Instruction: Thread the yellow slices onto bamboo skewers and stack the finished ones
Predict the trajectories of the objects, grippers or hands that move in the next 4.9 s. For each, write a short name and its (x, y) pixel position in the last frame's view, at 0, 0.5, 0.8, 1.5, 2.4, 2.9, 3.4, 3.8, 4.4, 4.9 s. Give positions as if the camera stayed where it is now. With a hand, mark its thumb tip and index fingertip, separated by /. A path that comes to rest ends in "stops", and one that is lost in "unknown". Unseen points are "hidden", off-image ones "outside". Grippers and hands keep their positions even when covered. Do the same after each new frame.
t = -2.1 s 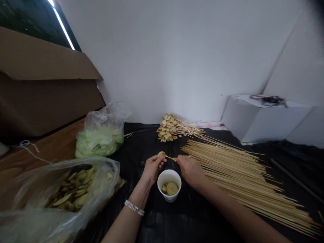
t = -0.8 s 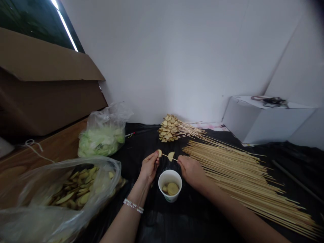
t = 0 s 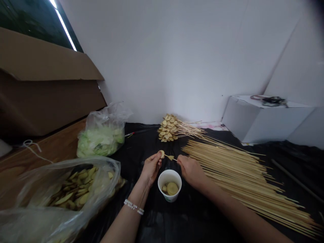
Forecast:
small thin yellow slice: hidden hidden hidden (157, 157) (156, 151) (155, 150) (157, 150) (158, 150) (160, 151) (160, 151)
left hand: (163, 153)/(163, 154) (165, 154)/(165, 158) (167, 155)/(167, 159) (157, 163)/(157, 147) (156, 154)/(155, 150) (155, 153)/(155, 151) (156, 153)/(154, 152) (159, 153)/(156, 151) stops

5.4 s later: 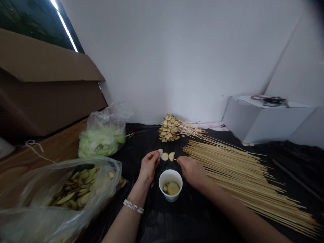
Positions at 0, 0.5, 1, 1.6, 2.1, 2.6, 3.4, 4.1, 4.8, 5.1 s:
left hand: (161, 152)/(158, 151) (160, 152)/(159, 154) (158, 153)/(158, 153) (158, 154)/(161, 152) (162, 154)/(163, 153) (161, 154)/(161, 152) (167, 156)/(165, 155) (168, 157)/(165, 157) (171, 158)/(170, 158) (162, 153)/(163, 151)

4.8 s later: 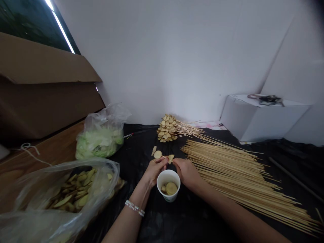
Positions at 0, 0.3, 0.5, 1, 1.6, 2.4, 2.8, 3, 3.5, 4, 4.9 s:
bamboo skewer with half-moon yellow slice: (171, 159) (170, 160) (171, 160) (173, 158) (170, 161) (171, 160) (171, 160) (172, 160) (173, 157) (176, 154) (176, 155)
round yellow slice: (158, 155) (158, 155) (161, 156) (165, 156) (161, 160) (162, 159) (163, 158) (164, 158) (165, 155) (168, 151) (168, 152)
small thin yellow slice: (154, 151) (154, 150) (155, 152) (157, 148) (154, 152) (159, 153) (158, 154) (159, 154) (153, 152) (153, 158) (150, 162)
left hand: (169, 158)/(168, 158) (160, 153)/(161, 151) (161, 154)/(163, 153) (159, 151)/(163, 152) (154, 153)/(154, 151) (161, 153)/(160, 152) (161, 153)/(156, 147) (162, 154)/(157, 148) (153, 153)/(154, 151) (158, 157)/(159, 151) (151, 162)/(152, 147)
right hand: (175, 163)/(172, 167) (175, 164)/(173, 168) (175, 165)/(173, 169) (176, 161)/(174, 166) (174, 165)/(173, 170) (174, 164)/(173, 169) (175, 163)/(174, 168) (175, 163)/(174, 168) (177, 161)/(175, 165) (179, 158)/(176, 161) (180, 158)/(176, 161)

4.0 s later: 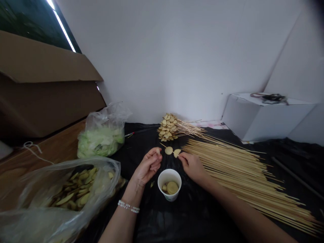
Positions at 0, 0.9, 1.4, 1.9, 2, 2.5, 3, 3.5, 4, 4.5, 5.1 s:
small thin yellow slice: (154, 157) (151, 161) (154, 162) (157, 163) (157, 163) (161, 164) (162, 167) (164, 170) (165, 172) stops
large yellow slice: hidden hidden hidden hidden hidden hidden hidden (177, 172) (162, 151) (157, 151) (153, 150)
left hand: (159, 156)/(160, 150) (152, 161)/(153, 146) (178, 164)/(187, 162) (181, 175)/(187, 154) (181, 174)/(186, 156) (169, 185)/(179, 184) (179, 180)/(178, 177) (176, 168)/(179, 168) (160, 149)/(161, 149) (157, 152)/(154, 149) (154, 151)/(152, 148)

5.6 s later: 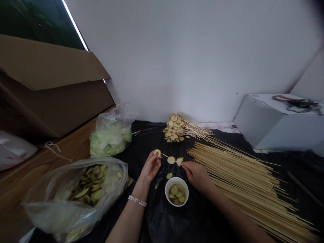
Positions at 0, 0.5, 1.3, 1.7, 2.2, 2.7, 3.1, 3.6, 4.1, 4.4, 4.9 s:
bamboo skewer with half-moon yellow slice: (180, 161) (179, 162) (179, 163) (177, 164) (177, 164) (178, 165) (177, 166) (177, 168) (178, 168) (180, 165) (178, 166)
left hand: (159, 154)/(157, 151) (159, 153)/(158, 149) (160, 153)/(159, 150) (159, 153)/(158, 152) (160, 153)/(159, 153) (161, 154)/(160, 153) (162, 155)/(161, 154) (163, 155)/(162, 154) stops

